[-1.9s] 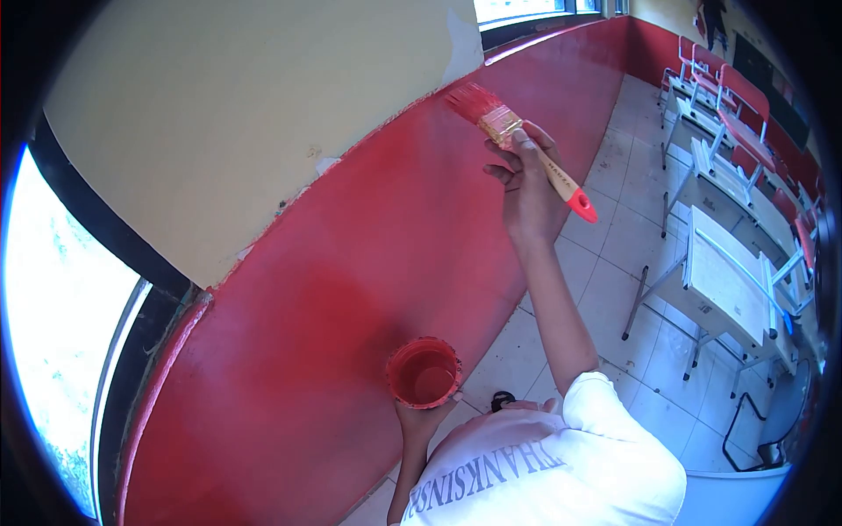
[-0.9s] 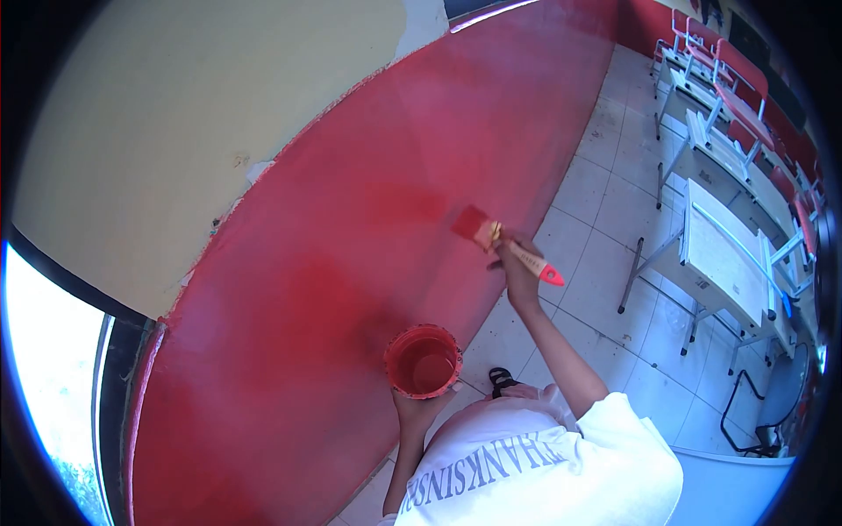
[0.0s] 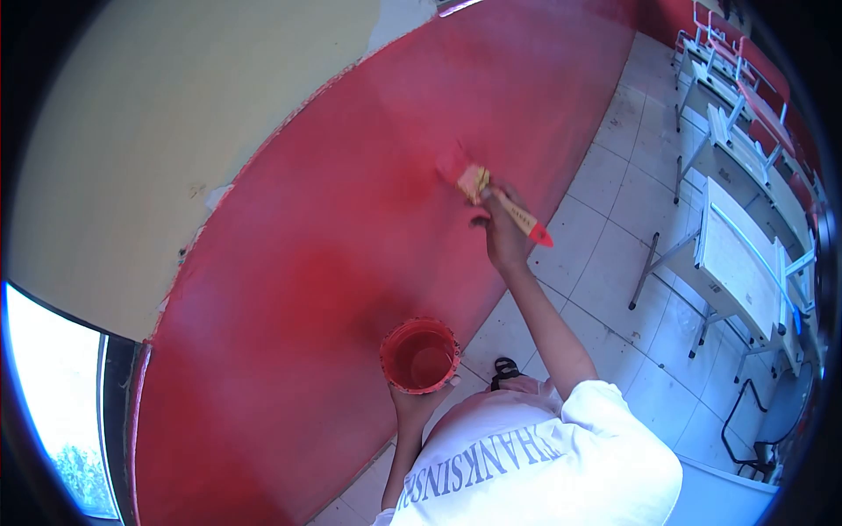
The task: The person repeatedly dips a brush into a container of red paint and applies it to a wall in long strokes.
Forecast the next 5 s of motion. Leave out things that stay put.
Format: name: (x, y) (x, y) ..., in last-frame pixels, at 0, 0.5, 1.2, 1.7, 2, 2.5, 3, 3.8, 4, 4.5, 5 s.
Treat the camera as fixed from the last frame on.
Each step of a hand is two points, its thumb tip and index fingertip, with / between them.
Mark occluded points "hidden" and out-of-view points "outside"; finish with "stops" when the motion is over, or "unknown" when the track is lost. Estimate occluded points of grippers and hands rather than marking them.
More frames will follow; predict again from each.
wooden-handled paintbrush: (489, 195) (535, 232) (502, 149) (514, 273) (501, 241) (550, 382) (582, 425) (474, 489) (460, 516) outside outside
red paint container: (420, 356) (442, 339) (433, 350) (443, 370) (441, 410) (414, 515) (425, 522) outside outside outside outside
left hand: (457, 378)/(418, 341) (479, 361)/(442, 323) (482, 362)/(430, 336) (485, 377)/(439, 355) (487, 416)/(435, 395) (456, 514)/(413, 502) (467, 525)/(424, 514) outside outside outside outside
right hand: (487, 191)/(486, 179) (531, 233)/(533, 223) (498, 151)/(501, 132) (510, 272)/(510, 261) (498, 244)/(499, 227) (542, 384)/(544, 377) (572, 426)/(574, 426) (469, 500)/(462, 477) outside/(450, 504) outside outside

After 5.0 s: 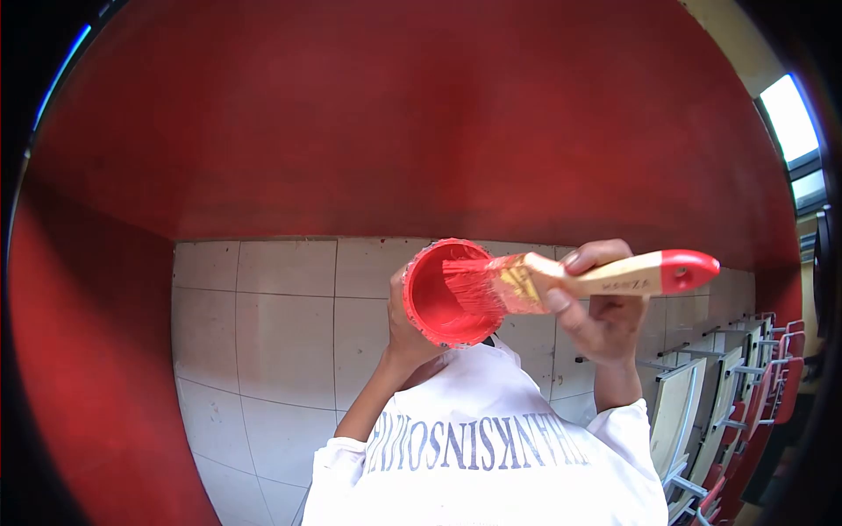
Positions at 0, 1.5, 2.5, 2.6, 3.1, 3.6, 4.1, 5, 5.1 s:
wooden-handled paintbrush: (559, 280) (510, 260) (638, 203) (658, 191) (709, 154) (722, 120) (718, 117) (707, 117) (699, 122)
red paint container: (453, 293) (453, 282) (555, 184) (573, 165) (636, 129) (607, 121) (588, 129) (602, 123) (596, 124)
left hand: (482, 329)/(424, 262) (477, 312)/(423, 253) (572, 227)/(557, 168) (589, 210)/(578, 158) (651, 168)/(634, 129) (624, 164)/(614, 128) (605, 172)/(589, 123) (619, 166)/(605, 122) (612, 165)/(597, 120)
right hand: (552, 293)/(563, 274) (498, 276)/(500, 248) (651, 208)/(642, 189) (668, 199)/(661, 180) (717, 161)/(713, 151) (722, 126)/(728, 129) (718, 120)/(724, 123) (708, 120)/(713, 124) (699, 123)/(704, 127)

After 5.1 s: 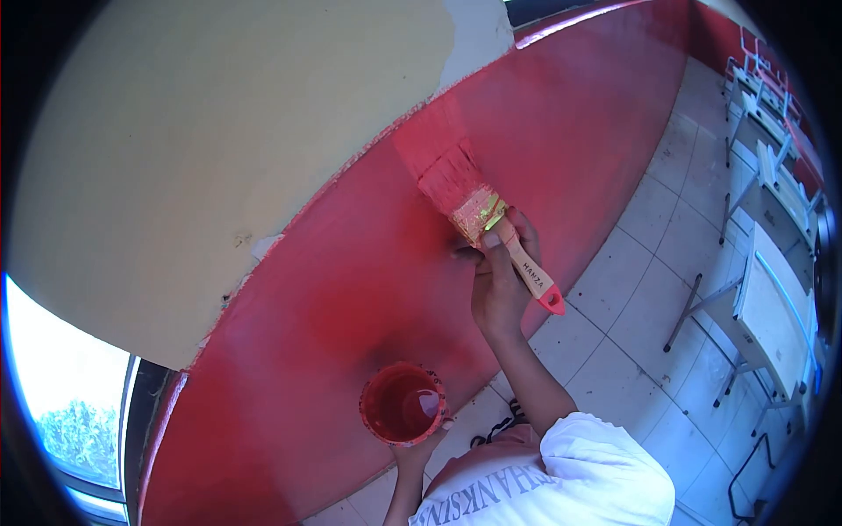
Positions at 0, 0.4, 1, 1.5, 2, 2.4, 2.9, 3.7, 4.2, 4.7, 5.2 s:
wooden-handled paintbrush: (491, 225) (505, 279) (553, 242) (514, 191) (504, 211) (516, 272) (550, 302) (525, 194) (525, 298) (557, 305) (529, 189)
right hand: (491, 235)/(506, 207) (502, 282)/(512, 263) (557, 250)/(570, 221) (519, 199)/(532, 166) (507, 219)/(520, 187) (513, 275)/(524, 253) (549, 306)/(558, 286) (527, 202)/(541, 171) (522, 300)/(531, 285) (553, 308)/(561, 291) (538, 196)/(552, 161)

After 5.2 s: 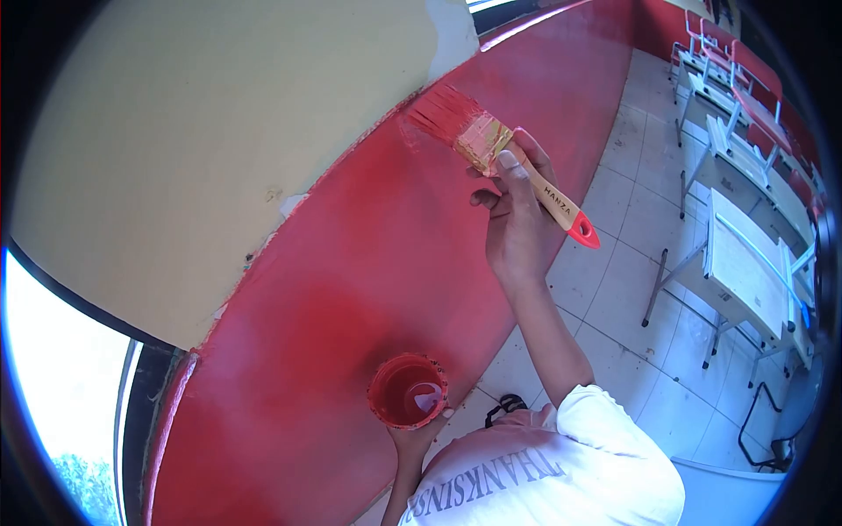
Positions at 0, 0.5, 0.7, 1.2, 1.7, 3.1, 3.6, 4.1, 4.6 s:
wooden-handled paintbrush: (500, 155) (482, 185) (490, 216) (492, 272) (508, 306) (495, 249) (497, 296) (516, 305) (505, 277)
red paint container: (408, 392) (405, 393) (406, 394) (406, 399) (406, 403) (400, 412) (397, 414) (397, 421) (391, 425)
left hand: (451, 409)/(406, 376) (450, 411)/(404, 377) (453, 412)/(403, 377) (454, 418)/(414, 379) (455, 419)/(413, 383) (443, 426)/(403, 394) (443, 432)/(398, 397) (444, 439)/(399, 401) (435, 442)/(394, 406)
right hand: (508, 156)/(515, 133) (484, 188)/(494, 165) (489, 219)/(498, 199) (491, 270)/(498, 256) (504, 305)/(510, 293) (493, 250)/(501, 232) (495, 296)/(501, 284) (509, 306)/(517, 292) (493, 274)/(499, 259)

